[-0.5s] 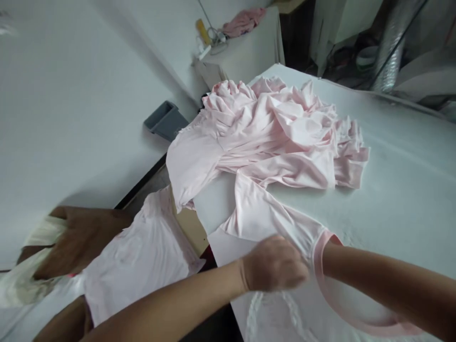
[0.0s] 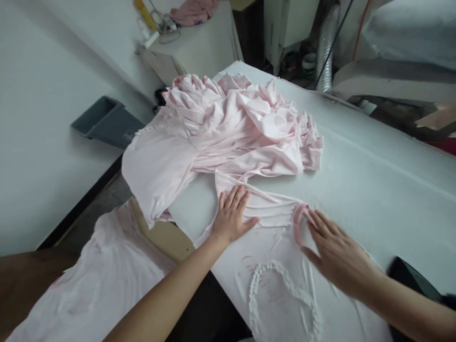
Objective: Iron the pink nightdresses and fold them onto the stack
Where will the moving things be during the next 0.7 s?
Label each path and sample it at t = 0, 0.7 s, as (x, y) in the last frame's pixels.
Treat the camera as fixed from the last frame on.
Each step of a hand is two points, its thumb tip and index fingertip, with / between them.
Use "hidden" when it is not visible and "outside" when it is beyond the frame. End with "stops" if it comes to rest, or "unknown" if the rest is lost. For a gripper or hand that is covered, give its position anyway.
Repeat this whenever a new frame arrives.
black steam iron: (417, 283) (423, 334)
pink nightdress with lace heart: (278, 266) (283, 280)
left hand: (259, 220)/(252, 193) (294, 208)/(300, 193)
right hand: (301, 246)/(294, 220) (426, 315)/(425, 320)

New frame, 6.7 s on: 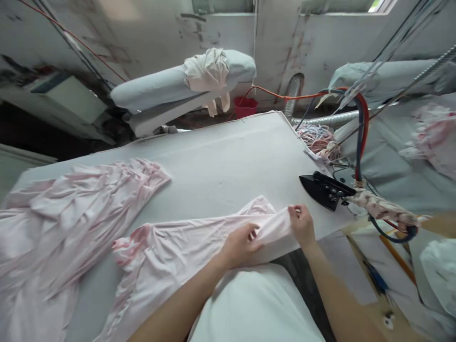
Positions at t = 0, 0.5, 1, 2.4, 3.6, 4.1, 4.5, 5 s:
black steam iron: (324, 191) (324, 191) (324, 191) (283, 206) (320, 190) stops
pink nightdress with lace heart: (182, 261) (91, 296) (162, 250) (176, 257) hidden (231, 201) (209, 168) (213, 173)
right hand: (288, 208)/(289, 211) (268, 221)/(270, 218) (253, 177)/(256, 179) (270, 191)/(276, 202) unknown

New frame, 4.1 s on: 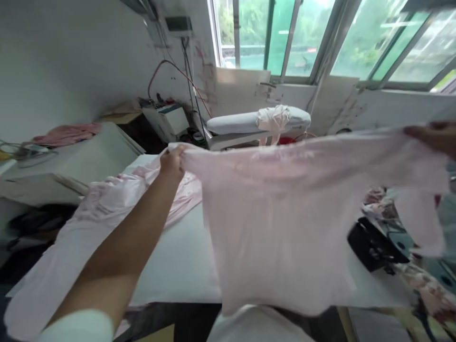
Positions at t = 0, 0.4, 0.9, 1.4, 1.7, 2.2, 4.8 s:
black steam iron: (373, 245) (373, 245) (373, 245) (373, 245) (373, 245) (368, 257) (362, 237)
pink nightdress with lace heart: (281, 219) (260, 187) (261, 191) (260, 201) (266, 227) (270, 229) (230, 256)
left hand: (180, 147)/(181, 147) (228, 198)/(226, 203) (209, 215)/(214, 209) (187, 230)/(191, 222) (185, 275)/(191, 269) (188, 276)/(187, 273) (195, 219)/(190, 222)

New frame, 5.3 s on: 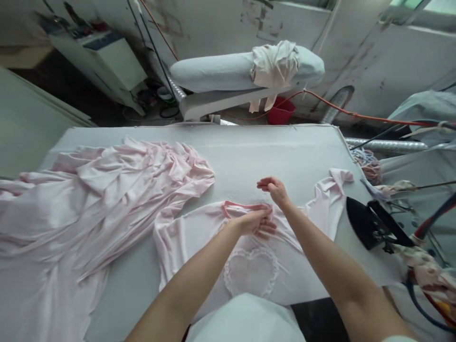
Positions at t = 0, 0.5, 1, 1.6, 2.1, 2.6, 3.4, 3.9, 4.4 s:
black steam iron: (374, 225) (374, 225) (374, 225) (374, 225) (374, 225) (374, 225) (374, 225) (374, 225) (340, 236)
pink nightdress with lace heart: (249, 256) (271, 243) (271, 248) (264, 250) (287, 238) (274, 237) (268, 248) stops
left hand: (273, 205)/(275, 219) (276, 193)/(271, 200) (270, 207)/(266, 206) (274, 220)/(261, 220) unknown
right hand: (266, 184)/(259, 181) (330, 207)/(330, 204) (303, 260)/(308, 242) (271, 231)/(273, 228) (274, 219)/(270, 219) (278, 238)/(288, 224) (326, 204)/(325, 203) (357, 212)/(363, 199) (341, 232)/(343, 237)

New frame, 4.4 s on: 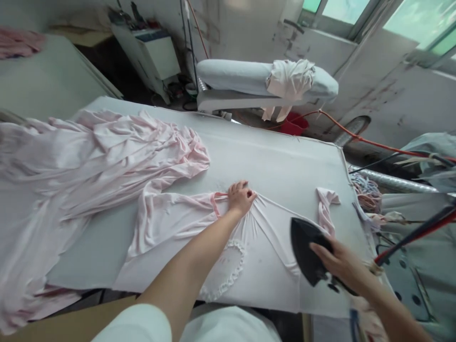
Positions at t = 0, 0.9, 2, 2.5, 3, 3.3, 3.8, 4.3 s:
black steam iron: (312, 252) (253, 210) (210, 202) (277, 221) (277, 221) (277, 221) (277, 221) (274, 213)
pink nightdress with lace heart: (239, 247) (199, 245) (202, 243) (214, 248) (194, 227) (201, 223) (199, 243) (196, 252)
left hand: (255, 194)/(251, 196) (198, 192)/(197, 191) (153, 198)/(146, 201) (212, 214)/(216, 209) (213, 216)/(211, 218) (182, 226)/(174, 215) (169, 216)/(152, 204) (196, 203)/(200, 193)
right hand: (311, 244)/(313, 252) (248, 191)/(255, 200) (202, 191)/(215, 197) (254, 199)/(253, 190) unknown

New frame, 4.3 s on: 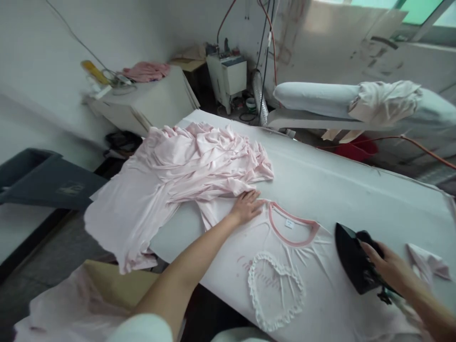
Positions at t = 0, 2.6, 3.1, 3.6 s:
pink nightdress with lace heart: (274, 271) hidden outside outside
right hand: (359, 248)/(361, 246) outside outside (231, 294)/(238, 285)

